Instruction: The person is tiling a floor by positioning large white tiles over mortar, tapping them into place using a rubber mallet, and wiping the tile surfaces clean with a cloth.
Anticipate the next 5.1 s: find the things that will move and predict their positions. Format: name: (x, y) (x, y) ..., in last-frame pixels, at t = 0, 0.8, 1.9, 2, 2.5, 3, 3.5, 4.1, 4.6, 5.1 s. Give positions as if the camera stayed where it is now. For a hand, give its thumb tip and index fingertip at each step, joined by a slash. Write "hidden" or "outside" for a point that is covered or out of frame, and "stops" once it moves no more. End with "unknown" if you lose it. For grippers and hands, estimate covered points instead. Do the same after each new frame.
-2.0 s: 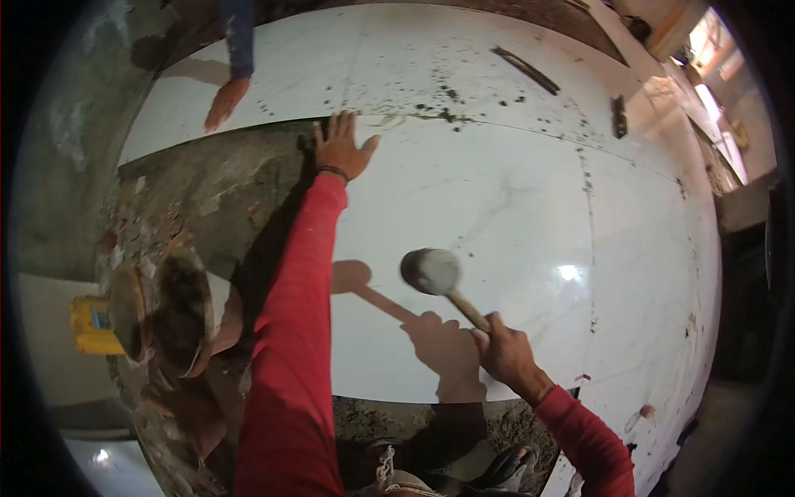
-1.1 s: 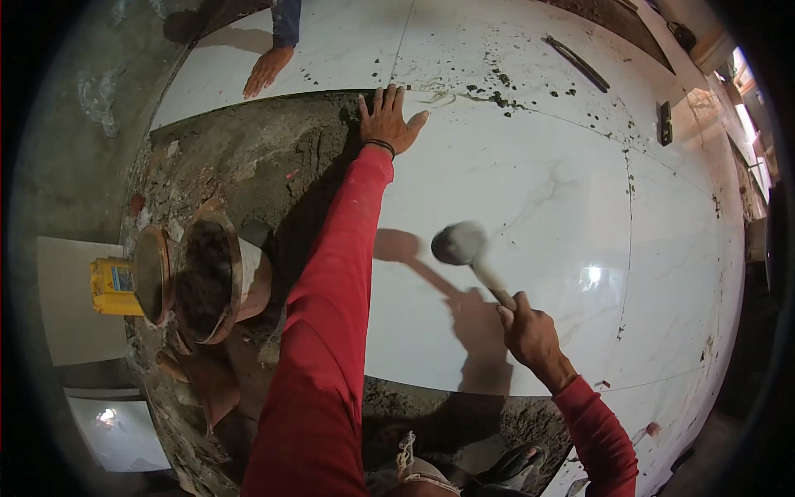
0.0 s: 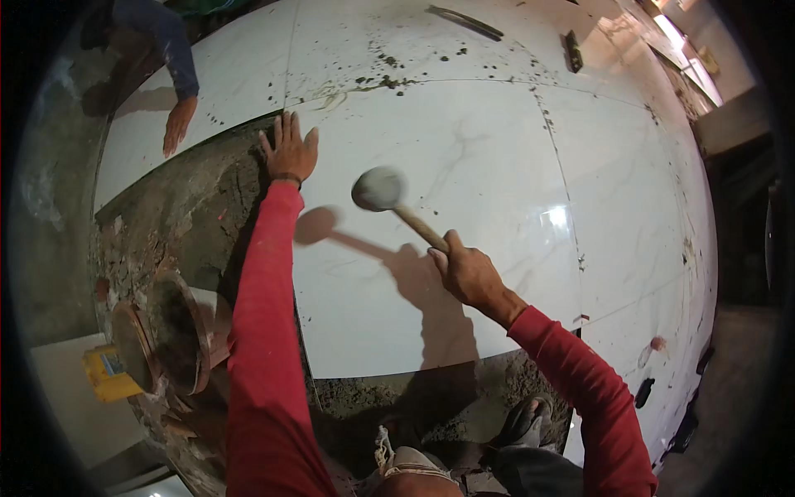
rubber mallet with wooden handle: (400, 210) (390, 246) (446, 281) (441, 285) (463, 297) (429, 316) (482, 319) (504, 313) (496, 291) (503, 283)
left hand: (315, 134)/(294, 114) (318, 250)/(304, 221) (310, 248)/(290, 231) (301, 234)/(285, 229) (256, 289)/(251, 290) (374, 318)/(357, 289) (365, 310)/(350, 282) (429, 299)/(424, 268) (423, 282)/(414, 247) (436, 288)/(427, 254)
right hand: (434, 253)/(452, 250) (433, 291)/(447, 285) (473, 324)/(486, 324) (471, 328)/(484, 327) (478, 337)/(487, 333) (462, 358)/(477, 351) (497, 365)/(509, 361) (525, 358)/(535, 354) (517, 340)/(529, 335) (518, 329)/(529, 330)

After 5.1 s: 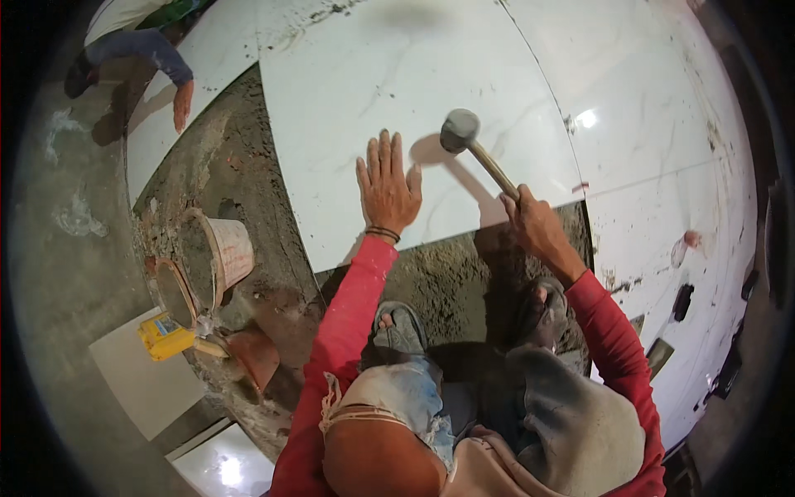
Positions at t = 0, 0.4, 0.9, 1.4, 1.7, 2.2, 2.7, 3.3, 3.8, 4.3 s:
rubber mallet with wooden handle: (477, 152) (541, 151) (418, 109) (379, 52) (321, 12) (337, 69) (411, 140) (621, 191) (634, 245) (633, 252)
crumpled olive cloth: hidden hidden hidden hidden hidden hidden hidden hidden (620, 464) (574, 462)
left hand: (413, 168)/(394, 137) (364, 149)/(340, 125) (346, 136)/(321, 118) (326, 117)/(300, 104) (316, 111)/(289, 99) (318, 114)/(296, 99) (348, 143)/(322, 123) (397, 101)/(382, 74) (420, 144)/(418, 111) (495, 152)/(480, 143)
right hand: (505, 199)/(519, 201) (445, 129)/(446, 142) (368, 118)/(364, 117) (325, 62)/(330, 68) (316, 46)/(338, 51) (349, 88)/(369, 90) (422, 158)/(443, 159) (608, 227)/(613, 237) (620, 284)/(629, 283) (574, 450)/(571, 463)

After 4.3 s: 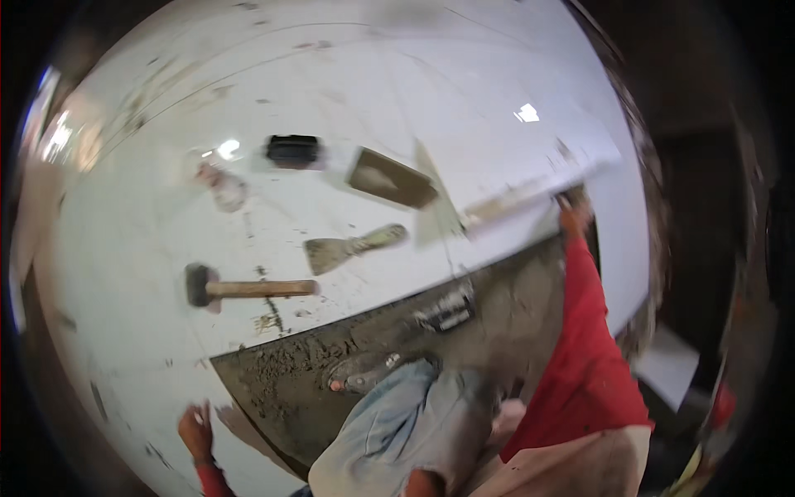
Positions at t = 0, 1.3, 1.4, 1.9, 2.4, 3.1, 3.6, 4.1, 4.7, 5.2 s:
crumpled olive cloth: (575, 200) (145, 427) (154, 412) (129, 432) (125, 439) (154, 475) outside outside outside outside
left hand: (203, 407)/(200, 418) (194, 423)/(181, 434) stops
right hand: (558, 201)/(578, 199) (174, 368)/(156, 370) (180, 367)/(160, 364) (134, 386)/(112, 377) (132, 394)/(114, 384) (158, 441)/(137, 430) (163, 468)/(147, 457) (182, 469)/(171, 466) (204, 491)/(198, 490) (162, 480)/(156, 477)

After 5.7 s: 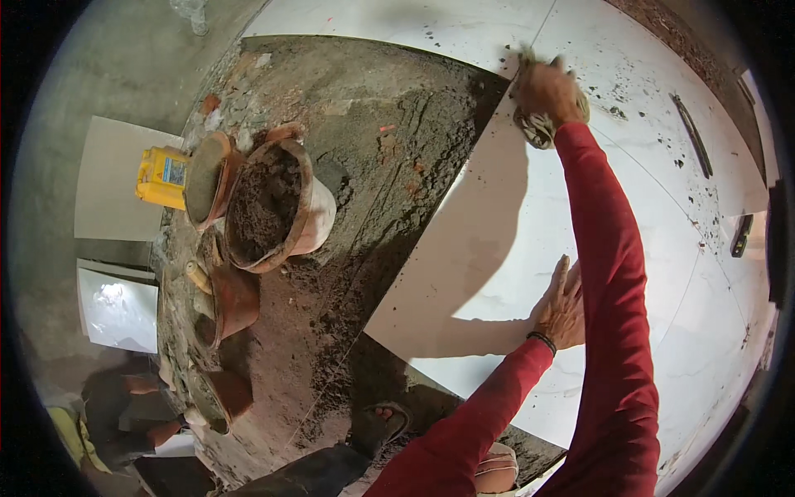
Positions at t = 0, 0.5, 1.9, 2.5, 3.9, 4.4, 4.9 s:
crumpled olive cloth: (547, 102) (539, 111) (522, 149) (544, 148) (530, 91) (578, 128) (559, 154)
left hand: (600, 314)/(599, 267) (594, 316)/(596, 269) (580, 315)/(585, 275) (579, 304)/(582, 261) (600, 314)/(600, 270) (593, 322)/(595, 280) (581, 307)/(589, 268)
right hand: (521, 74)/(528, 75) (548, 84)/(552, 85) (511, 129)/(535, 109) (495, 101)/(512, 92) (527, 75)/(518, 65) (561, 112)/(574, 106) (557, 120)/(567, 120)

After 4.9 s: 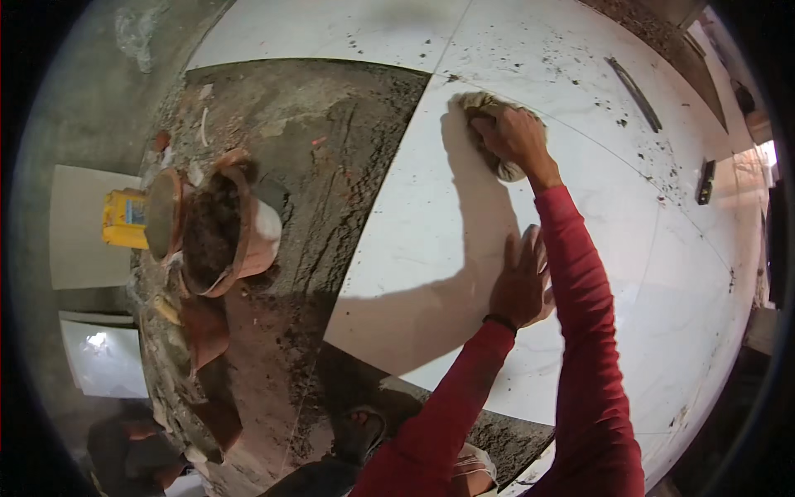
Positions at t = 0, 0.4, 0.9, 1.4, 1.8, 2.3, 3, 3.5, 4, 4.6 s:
crumpled olive cloth: (501, 134) (480, 152) (484, 158) (546, 148) (479, 111) (519, 127) (552, 183) (559, 192) (541, 254) (541, 254)
left hand: (549, 284)/(550, 244) (563, 291)/(558, 246) (549, 289)/(541, 251) (567, 291)/(567, 247) (552, 290)/(551, 246) (560, 294)/(559, 252) (562, 279)/(559, 241) (545, 198)/(530, 188) (518, 150)/(509, 111) (528, 111)/(510, 84)
right hand: (493, 100)/(506, 99) (472, 102)/(492, 81) (445, 110)/(455, 84) (548, 141)/(564, 121) (462, 101)/(486, 82) (490, 107)/(518, 93) (534, 175)/(549, 160) (545, 176)/(553, 167) (528, 238)/(542, 235) (530, 241)/(543, 233)

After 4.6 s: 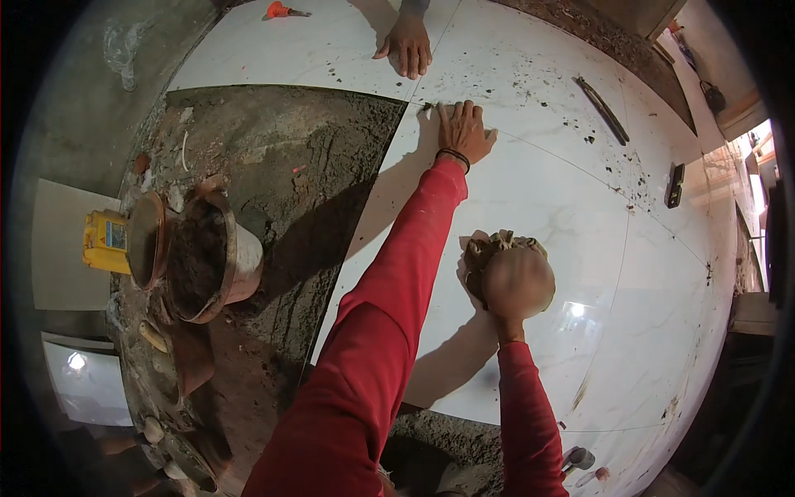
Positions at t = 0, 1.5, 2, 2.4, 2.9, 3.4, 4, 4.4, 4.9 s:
left hand: (490, 135)/(473, 111) (400, 111)/(414, 96) (398, 108)/(414, 92) (404, 107)/(417, 93) (408, 102)/(417, 91) (397, 106)/(411, 93) (432, 136)/(412, 108) (454, 160)/(446, 128) (475, 277)/(485, 247)

